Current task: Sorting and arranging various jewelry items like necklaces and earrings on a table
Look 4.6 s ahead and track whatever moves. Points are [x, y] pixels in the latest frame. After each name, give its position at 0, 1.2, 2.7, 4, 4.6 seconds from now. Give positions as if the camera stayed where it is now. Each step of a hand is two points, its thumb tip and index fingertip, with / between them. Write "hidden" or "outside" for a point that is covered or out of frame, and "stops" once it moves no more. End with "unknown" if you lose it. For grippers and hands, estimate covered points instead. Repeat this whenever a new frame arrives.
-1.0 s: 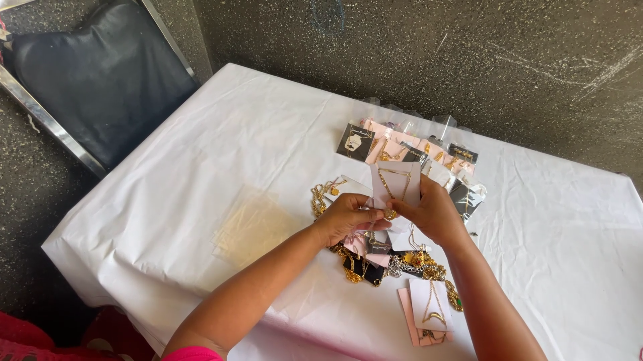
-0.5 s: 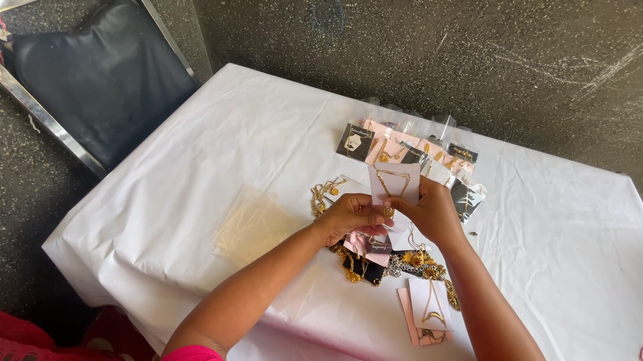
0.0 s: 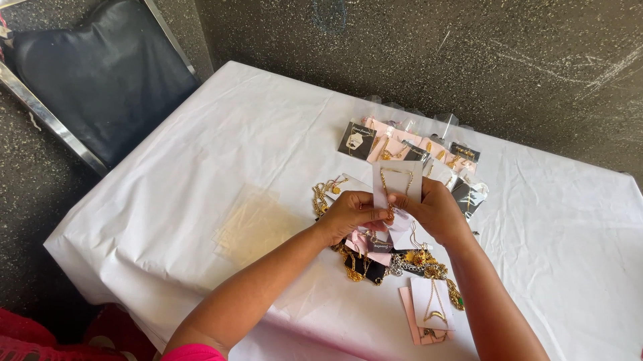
gold necklace on white card: [397, 186] [392, 188] [382, 204] [393, 215] [471, 200]
left hand: [386, 216]/[389, 209] [386, 212]/[388, 207] [381, 202]/[383, 198] [386, 204]/[392, 194] [366, 190]/[373, 181]
right hand: [385, 198]/[394, 187] [406, 195]/[407, 182] [398, 218]/[402, 183] [396, 224]/[402, 211] [480, 205]/[484, 205]

